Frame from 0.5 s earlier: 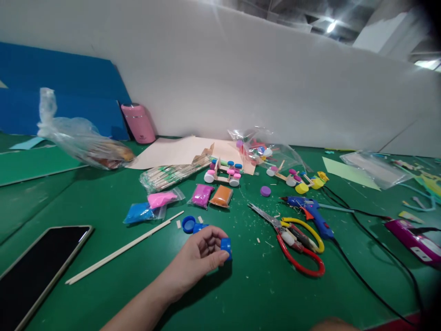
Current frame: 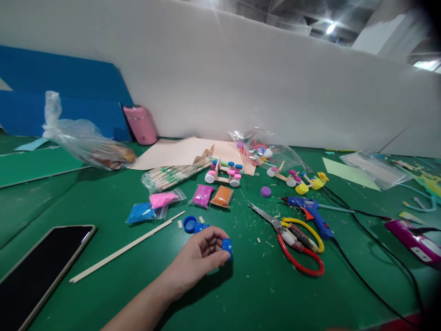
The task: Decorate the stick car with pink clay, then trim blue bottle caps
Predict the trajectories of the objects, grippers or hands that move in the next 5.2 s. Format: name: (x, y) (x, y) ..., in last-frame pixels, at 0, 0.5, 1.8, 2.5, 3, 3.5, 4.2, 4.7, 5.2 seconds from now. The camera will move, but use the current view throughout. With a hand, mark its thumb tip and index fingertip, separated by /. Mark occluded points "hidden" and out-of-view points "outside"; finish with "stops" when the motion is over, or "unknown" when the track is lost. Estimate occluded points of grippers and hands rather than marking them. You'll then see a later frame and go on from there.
blue bottle cap: (227, 247) (226, 245) (229, 224) (232, 229) (229, 228) (233, 234) stops
scissors with red and yellow handles: (287, 234) (287, 234) (287, 235) (280, 222) (266, 245) (263, 239) stops
left hand: (229, 253)/(227, 243) (228, 250)/(228, 241) (226, 218)/(230, 214) (231, 224)/(236, 218) (225, 221)/(234, 220) (232, 226)/(238, 225) stops

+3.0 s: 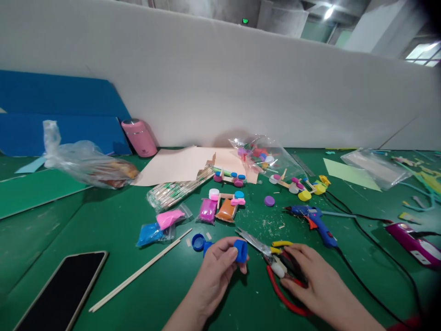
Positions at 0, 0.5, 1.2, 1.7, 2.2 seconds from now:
stick car with pink and white wheels: (227, 197) (226, 197) (225, 186) stops
right hand: (287, 273)/(283, 250) (244, 206)/(237, 192) (237, 192)/(236, 184) stops

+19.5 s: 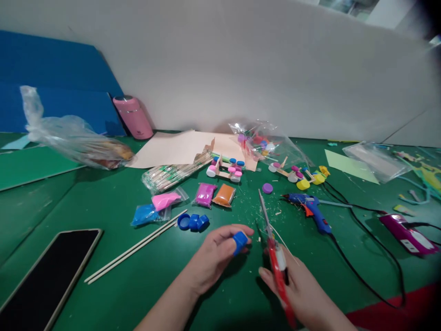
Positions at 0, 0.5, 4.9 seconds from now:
blue bottle cap: (240, 242) (255, 258) hidden
scissors with red and yellow handles: (275, 255) (253, 245) hidden
left hand: (236, 240)/(246, 237) (262, 264)/(264, 261) unknown
right hand: (263, 271)/(263, 263) (267, 259)/(268, 248) (253, 184)/(251, 190)

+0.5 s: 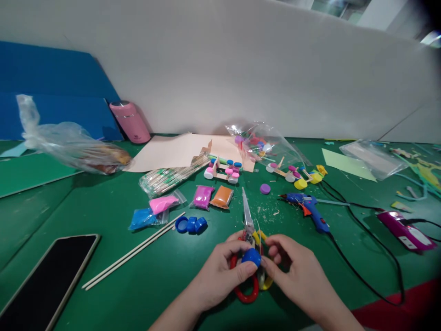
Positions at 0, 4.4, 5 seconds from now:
right hand: (264, 259)/(265, 248) (249, 185)/(247, 192) (243, 209)/(239, 215)

